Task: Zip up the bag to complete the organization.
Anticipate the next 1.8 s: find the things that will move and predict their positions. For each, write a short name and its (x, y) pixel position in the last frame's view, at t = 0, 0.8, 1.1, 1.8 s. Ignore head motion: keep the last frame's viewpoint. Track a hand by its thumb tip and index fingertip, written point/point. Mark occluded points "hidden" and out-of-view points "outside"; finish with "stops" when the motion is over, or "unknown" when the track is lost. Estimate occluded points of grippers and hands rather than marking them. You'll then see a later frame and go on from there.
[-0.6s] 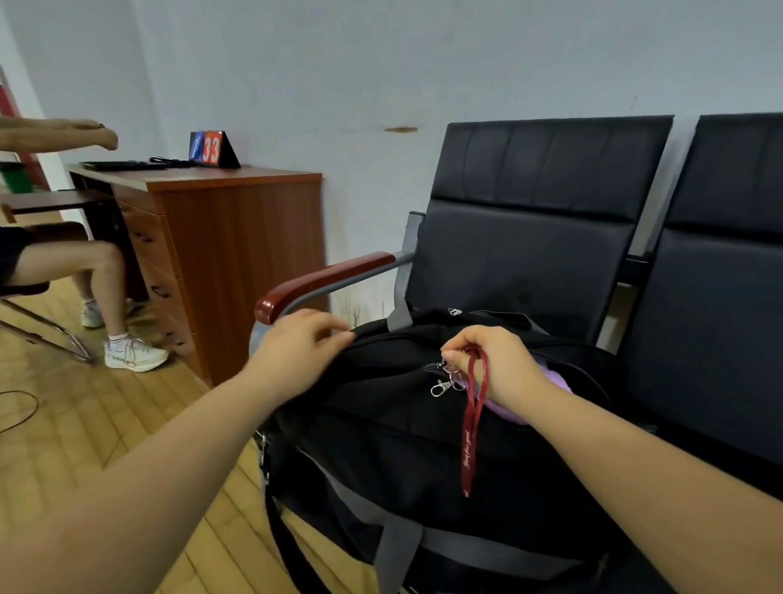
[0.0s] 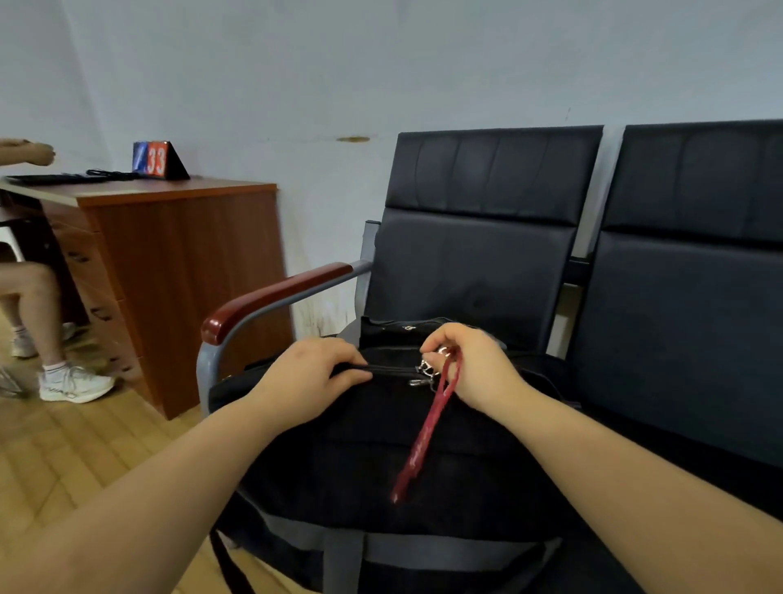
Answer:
black duffel bag with gray straps: (385, 459) (424, 410) (443, 409) (458, 414)
zipper pull with red lanyard and metal clasps: (437, 407) (606, 418) (617, 410) (607, 498)
left hand: (369, 369)/(370, 368) (569, 384)/(553, 367) (562, 350)/(537, 352) (550, 359)/(541, 344)
right hand: (426, 361)/(425, 358) (580, 368)/(583, 363) (602, 371)/(606, 369) (662, 460)/(680, 419)

